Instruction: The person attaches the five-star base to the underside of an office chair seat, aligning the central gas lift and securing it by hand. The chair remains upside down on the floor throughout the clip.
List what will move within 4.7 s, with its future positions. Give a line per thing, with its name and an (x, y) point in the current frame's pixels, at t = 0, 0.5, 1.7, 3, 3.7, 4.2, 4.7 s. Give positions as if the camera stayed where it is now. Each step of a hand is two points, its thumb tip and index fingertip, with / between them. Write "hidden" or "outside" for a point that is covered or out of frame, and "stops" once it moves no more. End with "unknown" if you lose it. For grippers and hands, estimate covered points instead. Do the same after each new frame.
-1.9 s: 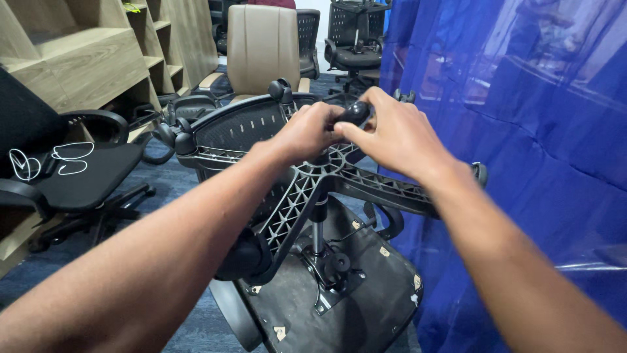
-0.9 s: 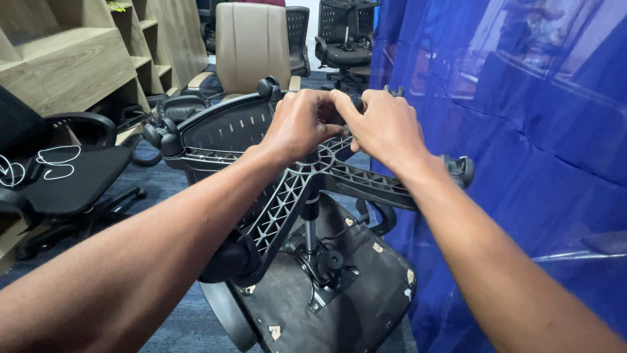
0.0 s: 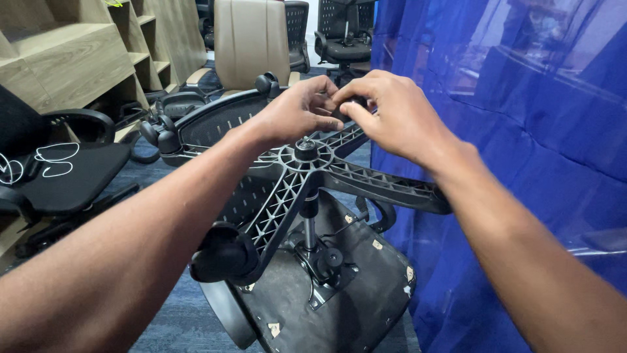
left hand: (343, 128)/(340, 104) (342, 124)/(330, 91) (353, 138)/(337, 101) (349, 128)/(337, 107) (343, 131)/(335, 106) (338, 132)/(337, 103) (333, 135)/(332, 122)
right hand: (343, 108)/(337, 100) (349, 110)/(334, 90) (348, 98)/(352, 94) (347, 120)/(359, 94) (345, 124)/(340, 91) (332, 117)/(343, 86) (329, 117)/(356, 107)

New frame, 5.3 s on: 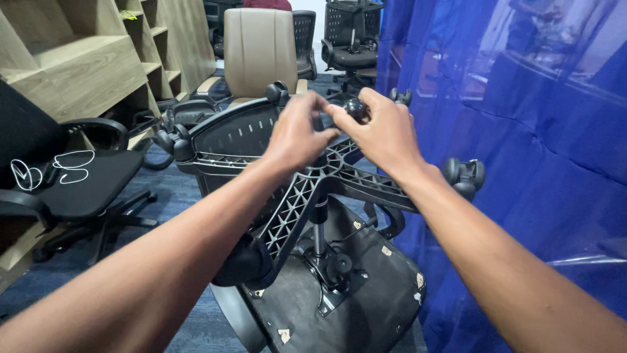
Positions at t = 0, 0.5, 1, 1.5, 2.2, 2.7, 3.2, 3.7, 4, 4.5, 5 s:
black-handled screwdriver: (351, 111) (300, 111) (284, 125) (302, 124) (295, 131) (285, 127) (278, 135) (267, 136) (283, 123) (357, 144) (372, 136)
left hand: (340, 131)/(324, 105) (302, 101)/(292, 88) (289, 116)/(269, 128) (296, 129)/(304, 111) (297, 144)/(290, 111) (271, 128)/(295, 119) (274, 126)/(268, 117) (262, 126)/(250, 126) (279, 126)/(284, 109) (315, 153)/(316, 135) (347, 151)/(344, 140)
right hand: (333, 112)/(364, 122) (303, 136)/(310, 113) (284, 150)/(292, 137) (296, 143)/(299, 138) (295, 155)/(300, 144) (290, 142)/(291, 126) (281, 146)/(287, 124) (283, 149)/(290, 133) (284, 146)/(283, 129) (331, 142)/(333, 138) (378, 147)/(382, 124)

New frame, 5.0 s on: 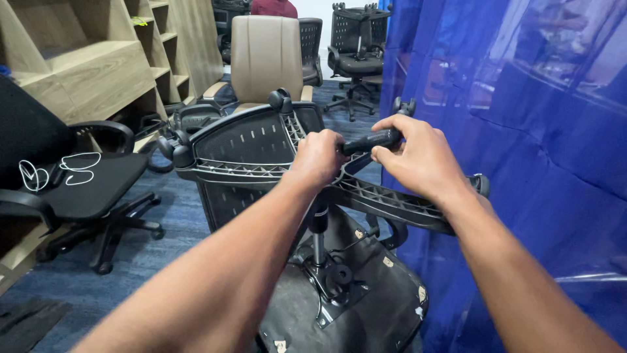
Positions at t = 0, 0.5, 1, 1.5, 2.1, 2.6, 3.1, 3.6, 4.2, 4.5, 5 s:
black-handled screwdriver: (370, 142) (359, 153) (354, 155) (359, 146) (361, 137) (361, 130) (354, 135) (354, 124) (352, 119) (354, 119) (355, 126)
left hand: (346, 157)/(343, 145) (353, 166)/(347, 148) (350, 171)/(346, 150) (354, 165)/(354, 141) (355, 161)/(356, 132) (353, 155)/(349, 126) (341, 156)/(346, 120) (342, 144)/(345, 121) (349, 142)/(341, 112) (351, 147)/(342, 115) (344, 155)/(342, 126)
right hand: (376, 154)/(380, 131) (358, 144)/(368, 166) (361, 137)/(369, 170) (360, 142)/(381, 167) (357, 139)/(374, 146) (359, 142)/(370, 122) (352, 147)/(353, 122) (339, 143)/(355, 117) (344, 136)/(352, 110) (342, 116)/(372, 120) (342, 132)/(368, 129)

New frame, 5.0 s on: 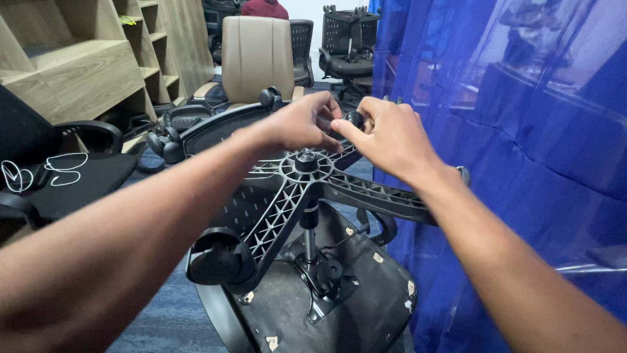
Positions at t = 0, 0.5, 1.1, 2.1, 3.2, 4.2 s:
black-handled screwdriver: (350, 121) (353, 127) (344, 129) (352, 133) (347, 108) (344, 122)
left hand: (339, 150)/(337, 121) (340, 150)/(346, 121) (342, 152)/(340, 137) (352, 152)/(342, 123) (344, 142)/(341, 125) (334, 145)/(338, 132)
right hand: (336, 126)/(363, 124) (350, 139)/(355, 121) (348, 142)/(345, 121) (347, 116)/(361, 125) (329, 109)/(340, 101) (324, 114)/(332, 110)

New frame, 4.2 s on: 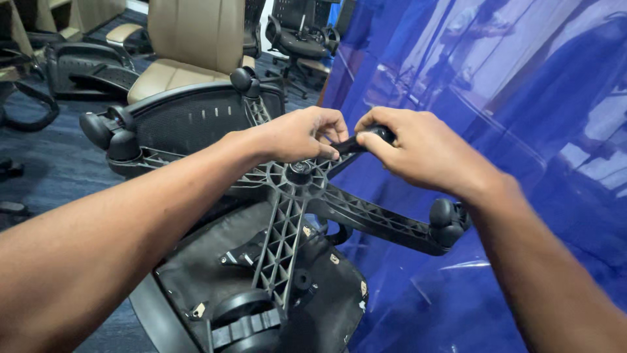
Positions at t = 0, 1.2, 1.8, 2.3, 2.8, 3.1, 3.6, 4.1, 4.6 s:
black-handled screwdriver: (362, 140) (364, 122) (373, 127) (362, 140) (374, 150) (362, 153) (366, 158) stops
left hand: (339, 158)/(342, 143) (345, 151)/(342, 127) (350, 156)/(347, 129) (347, 164)/(349, 139) (353, 166)/(352, 143) (357, 173)/(350, 144) (363, 181)/(356, 144) (353, 178)/(351, 145) (352, 171)/(355, 150)
right hand: (359, 137)/(358, 128) (367, 120)/(379, 129) (378, 131)/(383, 135) (362, 155)/(362, 137) (367, 163)/(381, 133) (371, 134)/(378, 163) (361, 151)/(378, 182) (365, 151)/(372, 170) (368, 172)/(366, 149)

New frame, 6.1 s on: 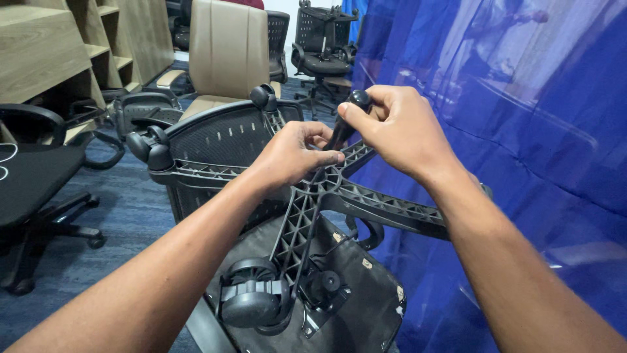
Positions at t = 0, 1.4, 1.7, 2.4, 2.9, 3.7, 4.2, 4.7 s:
black-handled screwdriver: (347, 120) (335, 144) (325, 139) (323, 140) (325, 142) (325, 142) (319, 141) (325, 138)
left hand: (341, 161)/(336, 155) (340, 172)/(332, 150) (323, 161)/(326, 128) (348, 124)/(318, 121) (341, 129)/(319, 117) (331, 140)/(338, 122) (333, 128)/(325, 118) (331, 126)/(323, 119)
right hand: (346, 109)/(370, 128) (322, 125)/(355, 126) (335, 138)/(335, 118) (309, 171)/(306, 161) (297, 171)/(310, 175) (304, 171)/(314, 154) (298, 168)/(324, 168) (309, 169)/(331, 164)

